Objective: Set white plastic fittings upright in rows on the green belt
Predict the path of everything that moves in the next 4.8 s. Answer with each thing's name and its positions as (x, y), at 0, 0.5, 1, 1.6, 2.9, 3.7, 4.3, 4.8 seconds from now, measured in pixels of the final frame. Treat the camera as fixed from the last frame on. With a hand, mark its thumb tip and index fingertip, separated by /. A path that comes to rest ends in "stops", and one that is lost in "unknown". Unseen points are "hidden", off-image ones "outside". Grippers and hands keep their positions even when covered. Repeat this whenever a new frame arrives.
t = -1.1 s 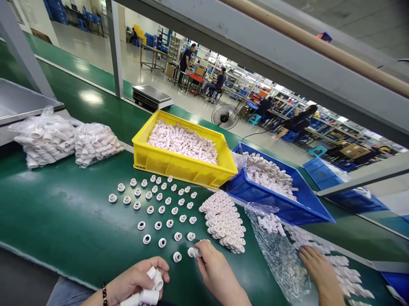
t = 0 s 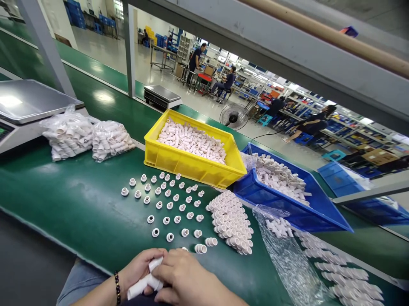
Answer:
white plastic tube fitting: (156, 264) (194, 237) (199, 233) (198, 233) hidden (199, 233) stops
white plastic tube fitting: hidden (164, 266) (166, 268) (166, 265) (185, 232) stops
white plastic tube fitting: hidden hidden hidden hidden (166, 266) (202, 217) stops
left hand: (165, 249)/(167, 258) (162, 272)/(170, 262) (170, 259)/(170, 268) (168, 259)/(168, 264) (169, 266)/(167, 265) (168, 252)/(168, 267) (167, 251)/(169, 266) (165, 246)/(167, 258)
right hand: (153, 305)/(156, 282) (198, 240)/(192, 233) (206, 233)/(202, 234) (199, 240)/(195, 233) (189, 232)/(188, 234) (211, 218)/(206, 213) (204, 216)/(205, 221) (179, 245)/(178, 243)

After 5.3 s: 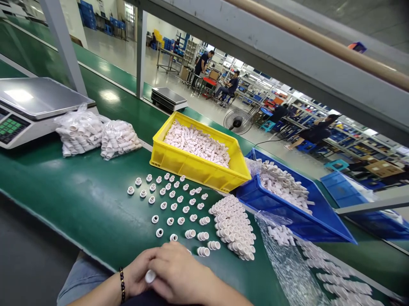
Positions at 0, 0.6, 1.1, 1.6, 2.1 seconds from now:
white plastic tube fitting: (151, 275) (189, 254) stops
white plastic tube fitting: hidden (159, 276) (160, 275) (156, 277) (202, 213)
left hand: (167, 253)/(171, 257) (166, 277)/(169, 270) (170, 250)/(173, 264) (167, 242)/(177, 256) (167, 243)/(176, 263)
right hand: (152, 283)/(152, 276) (195, 255)/(195, 259) (192, 257)/(193, 260) (151, 290)/(158, 274) (206, 214)/(201, 211)

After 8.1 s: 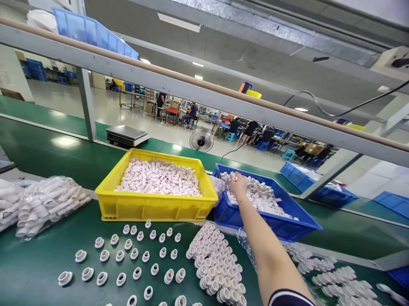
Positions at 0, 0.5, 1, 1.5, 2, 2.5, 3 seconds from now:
handful of white plastic fittings: (234, 177) outside outside outside outside outside outside
white plastic tube fitting: hidden hidden hidden hidden (143, 298) (169, 251) (172, 253)
right hand: (232, 176)/(233, 173) outside/(151, 300) outside outside outside/(135, 292) (174, 248)/(172, 251) (175, 250)/(175, 254)

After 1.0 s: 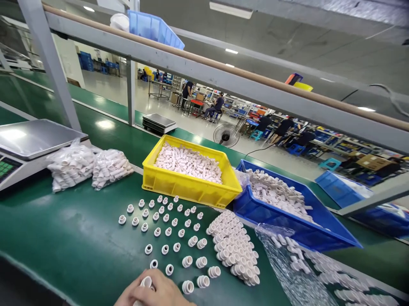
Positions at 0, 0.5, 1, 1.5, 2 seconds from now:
handful of white plastic fittings: (144, 289) (141, 305) outside (149, 302) (150, 301)
white plastic tube fitting: hidden hidden (185, 245) (197, 224) (198, 227)
left hand: (155, 270)/(148, 286) (158, 273)/(160, 294) (155, 280)/(158, 297) (156, 280)/(160, 295) (154, 279)/(155, 303)
right hand: outside/(133, 290) (151, 297)/(141, 287) (186, 253)/(179, 239) (201, 222)/(199, 224) (200, 225)/(200, 228)

